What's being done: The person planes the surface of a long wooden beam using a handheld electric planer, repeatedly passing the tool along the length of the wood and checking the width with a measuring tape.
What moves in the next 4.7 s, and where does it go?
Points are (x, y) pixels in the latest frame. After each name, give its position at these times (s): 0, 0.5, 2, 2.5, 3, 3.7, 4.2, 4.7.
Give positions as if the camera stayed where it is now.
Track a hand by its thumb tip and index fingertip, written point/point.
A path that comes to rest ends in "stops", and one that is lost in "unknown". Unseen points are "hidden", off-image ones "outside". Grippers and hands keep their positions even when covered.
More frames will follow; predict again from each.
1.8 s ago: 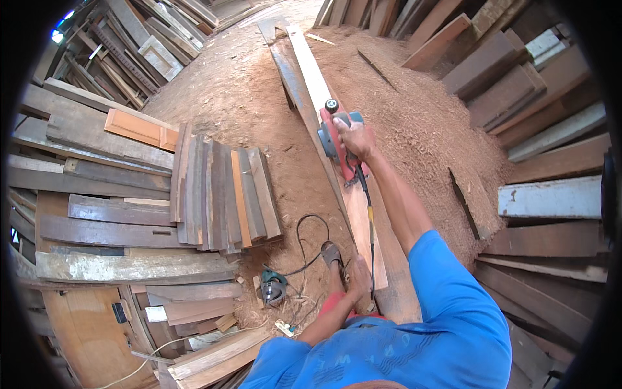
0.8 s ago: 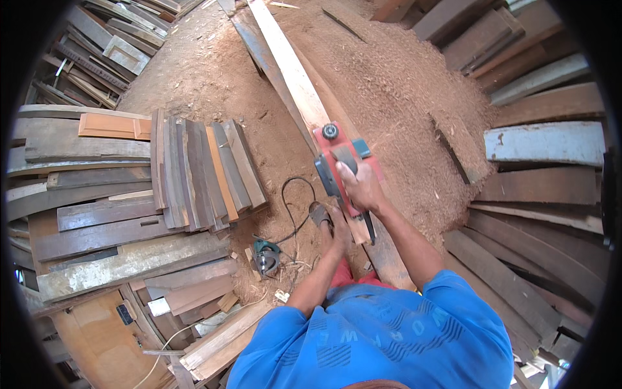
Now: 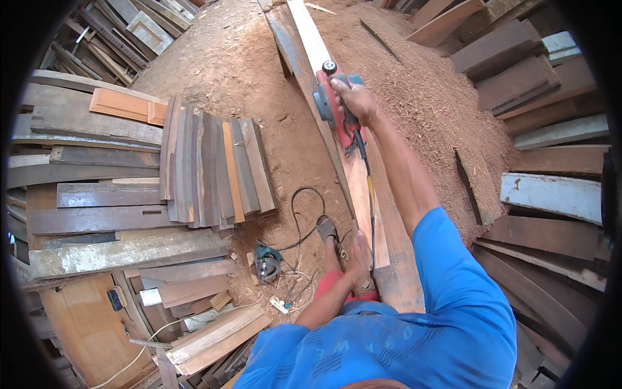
red and teal electric planer: (339, 102) (374, 267) (351, 168) (375, 278) (354, 158) (361, 209) (319, 85) (353, 159)
black planer cord with yellow tape: (370, 187) hidden (360, 259) (379, 327) (366, 249) (366, 278) (340, 158) (367, 230)
left hand: (360, 233)/(363, 233) (355, 251)/(363, 244) (337, 264)/(336, 262) (354, 294)/(355, 288) (336, 260)/(335, 258) (349, 247)/(351, 242) (372, 260)/(359, 238) (368, 265)/(361, 248)
right hand: (334, 84)/(334, 93) (372, 279)/(372, 275) (349, 158)/(348, 160) (372, 294)/(377, 279) (348, 143)/(353, 156) (356, 220)/(360, 214) (311, 67)/(322, 83) (346, 150)/(347, 155)

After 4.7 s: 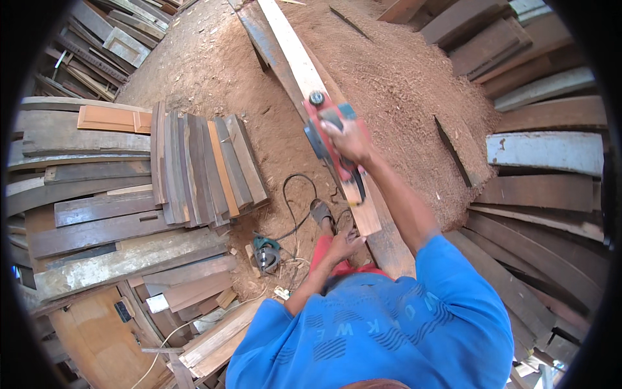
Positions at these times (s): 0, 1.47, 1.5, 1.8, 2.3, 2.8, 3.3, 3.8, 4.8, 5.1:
red and teal electric planer: (332, 134) (337, 139) (342, 149) (368, 243) (322, 132) (298, 65) (371, 199) (357, 169) (328, 121) (364, 229)
black planer cord with yellow tape: (356, 202) (368, 215) (368, 215) (361, 218) (349, 223) (331, 140) (373, 265) (356, 243) (347, 192) (362, 234)
left hand: (363, 239)/(354, 224) (337, 253)/(332, 246) (339, 253)/(334, 245) (364, 271)/(366, 262) (344, 249)/(347, 242) (332, 216)/(331, 212) (334, 257)/(332, 254) (334, 226)/(328, 222) (366, 237)/(353, 216) (357, 274)/(357, 267)
right hand: (325, 126)/(327, 132) (328, 124)/(336, 141) (334, 136)/(340, 153) (365, 254)/(366, 248) (313, 123)/(319, 135) (288, 45)/(296, 58) (368, 208)/(369, 202) (354, 172)/(356, 177) (319, 110)/(326, 123) (360, 244)/(363, 234)

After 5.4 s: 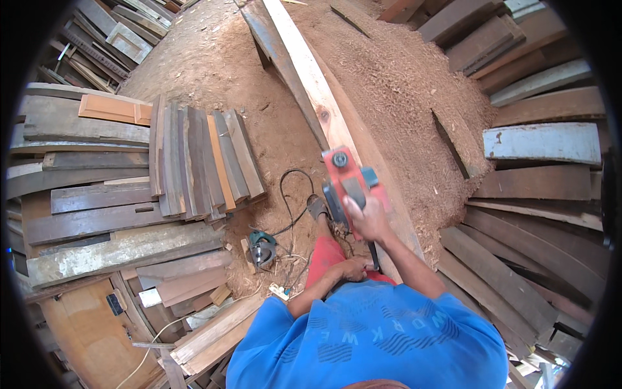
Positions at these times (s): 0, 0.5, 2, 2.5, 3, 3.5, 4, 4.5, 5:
red and teal electric planer: (350, 190) (306, 77) (300, 66) (310, 83) (373, 217) (325, 112) (323, 80) (405, 197) (402, 204)
long pale wooden beam: (319, 101) (319, 101) (319, 101) (319, 101) (319, 101) (319, 101) (319, 101) (320, 76) (319, 90)
black planer cord with yellow tape: (372, 265) (329, 156) (324, 143) (333, 165) (374, 272) (421, 260) stops
left hand: (367, 271)/(372, 264) (327, 221)/(325, 215) (325, 199)/(321, 195) (319, 217)/(315, 215) (341, 256)/(342, 249) (320, 217)/(313, 210) (309, 188)/(301, 181) (307, 76)/(295, 76) (306, 71)/(290, 74)
right hand: (345, 200)/(352, 194) (294, 58)/(303, 76) (292, 51)/(297, 66) (302, 70)/(310, 83) (370, 234)/(372, 226) (318, 105)/(323, 118) (322, 63)/(322, 74) (397, 202)/(402, 202) (398, 208)/(402, 206)

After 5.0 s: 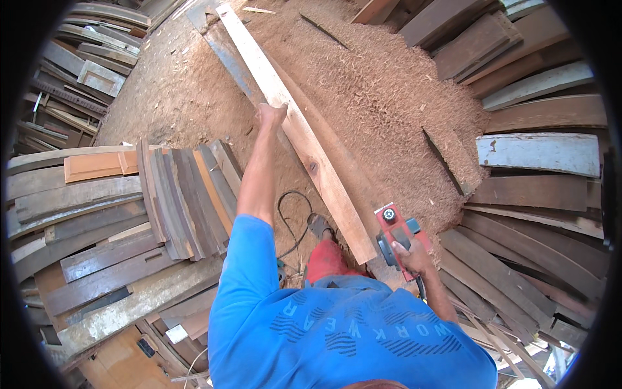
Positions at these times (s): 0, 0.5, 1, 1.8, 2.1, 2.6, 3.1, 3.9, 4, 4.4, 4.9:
red and teal electric planer: (398, 238) (398, 239) (400, 239) (351, 252) (313, 184) (309, 166) (373, 271) (281, 111) (276, 99) (304, 152) (349, 234)
long pale wooden beam: (301, 138) (306, 153) stops
thin wood splinter: hidden (296, 131) (294, 164) (290, 209) stops
black planer cord with yellow tape: (421, 288) (421, 288) (421, 288) (381, 300) (348, 263) (342, 252) (378, 323) (300, 194) (297, 201) (320, 249) (373, 330)
left hand: (284, 106)/(268, 110) (284, 108)/(289, 112) (256, 208)/(243, 203) (376, 295)/(385, 292) (351, 273)/(353, 268) (331, 262)/(330, 259) (353, 285)/(351, 279) (366, 258)/(348, 240) (367, 258)/(347, 240) (362, 253)/(347, 235) (343, 277)/(345, 278)
right hand: (394, 245)/(399, 238) (393, 245)/(399, 235) (406, 237)/(401, 241) (350, 267)/(356, 250) (302, 179)/(308, 181) (297, 156)/(306, 161) (373, 286)/(375, 279) (268, 92)/(280, 108) (263, 82)/(275, 98) (293, 139)/(301, 151) (343, 246)/(348, 233)

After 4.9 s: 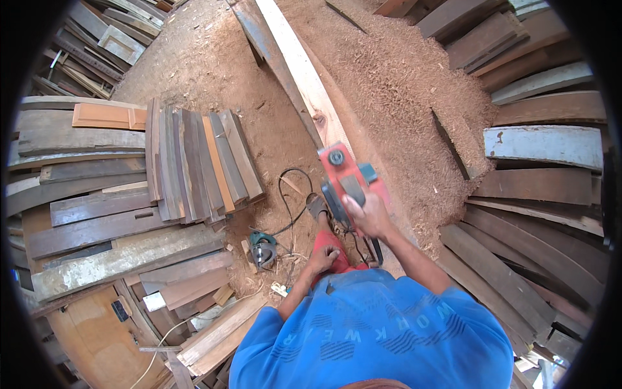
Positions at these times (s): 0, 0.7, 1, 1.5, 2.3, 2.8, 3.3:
red and teal electric planer: (350, 188) (349, 164) (376, 227) (315, 94) (372, 178) (406, 229) (393, 229)
long pale wooden beam: (316, 106) (316, 106) (316, 106) (316, 106) (316, 106) (310, 120) (323, 118)
left hand: (338, 252)/(339, 254) (326, 218)/(326, 211) (333, 212)/(339, 206) (328, 210)/(333, 205) (325, 192)/(320, 188) (352, 199)/(332, 184) (295, 193)/(334, 165)
right hand: (343, 198)/(349, 190) (345, 158)/(348, 166) (374, 239)/(376, 230) (307, 79)/(316, 97) (380, 171)/(379, 182) (403, 231)/(403, 234) (393, 233)/(393, 239)

